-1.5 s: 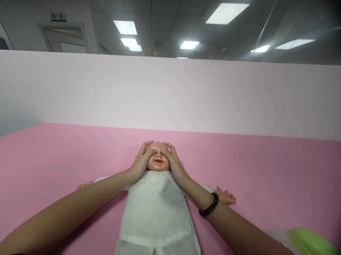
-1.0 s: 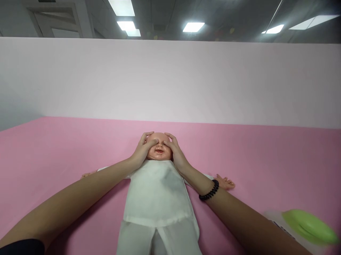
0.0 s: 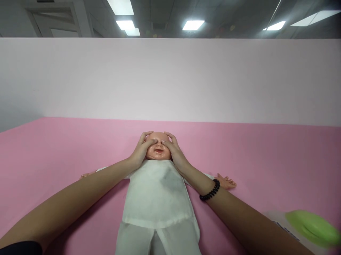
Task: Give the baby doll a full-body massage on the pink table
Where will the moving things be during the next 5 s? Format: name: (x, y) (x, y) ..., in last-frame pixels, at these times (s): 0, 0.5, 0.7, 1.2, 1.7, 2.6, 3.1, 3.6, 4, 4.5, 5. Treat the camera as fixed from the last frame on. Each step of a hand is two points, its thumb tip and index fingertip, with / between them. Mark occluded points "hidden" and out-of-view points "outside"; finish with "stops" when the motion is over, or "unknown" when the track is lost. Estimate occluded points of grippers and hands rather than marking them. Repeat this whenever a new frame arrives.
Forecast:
left hand: (157, 139)/(153, 133) (158, 139)/(153, 132) (156, 138)/(153, 132) (157, 139)/(153, 132) (157, 138)/(153, 132) (161, 147)/(155, 131) (159, 155)/(155, 131) stops
right hand: (163, 140)/(165, 133) (162, 139)/(165, 133) (163, 140)/(165, 133) (164, 140)/(165, 133) (162, 140)/(165, 133) (160, 149)/(166, 131) (162, 155)/(167, 130) stops

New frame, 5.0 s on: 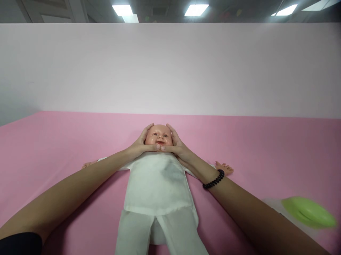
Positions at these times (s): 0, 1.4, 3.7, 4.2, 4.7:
baby doll in white outfit: (158, 195) (158, 198) (158, 211) stops
small clear bottle with green cap: (298, 216) (298, 216) (206, 206) (238, 197) (238, 197)
left hand: (160, 147)/(154, 123) (153, 137)/(153, 125) (168, 144)/(188, 153) unknown
right hand: (160, 147)/(167, 123) (162, 137)/(168, 125) (190, 160)/(189, 154) (174, 152)/(177, 132) (158, 157)/(158, 137)

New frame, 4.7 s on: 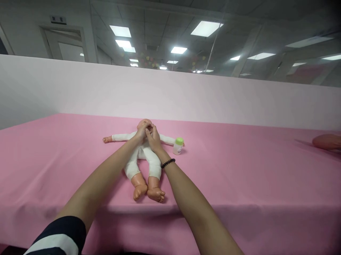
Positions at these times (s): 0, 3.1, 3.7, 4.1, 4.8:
right hand: (146, 128)/(146, 123) (148, 138)/(148, 136) (145, 139)/(144, 133) (147, 138)/(148, 138) (147, 138)/(148, 137)

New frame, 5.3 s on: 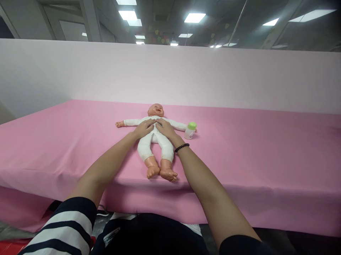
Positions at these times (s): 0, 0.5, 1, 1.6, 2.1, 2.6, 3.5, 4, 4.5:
left hand: (153, 125)/(157, 121) (153, 124)/(152, 126) (153, 125)/(157, 120) (131, 125)/(128, 121) unknown
right hand: (157, 124)/(152, 121) (158, 123)/(160, 124) (156, 124)/(153, 119) (178, 128)/(183, 126) (181, 120)/(191, 115) (183, 117)/(188, 113) (180, 118)/(180, 118) (165, 127)/(164, 121) (178, 122)/(180, 120)

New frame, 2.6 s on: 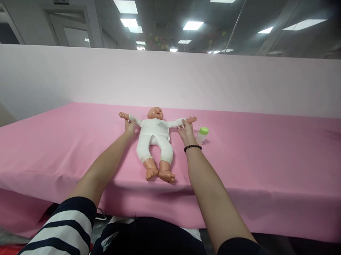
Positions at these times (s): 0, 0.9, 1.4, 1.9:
right hand: (182, 120)/(187, 116) (179, 121)/(179, 121) (164, 130)/(163, 124) (177, 125)/(179, 123)

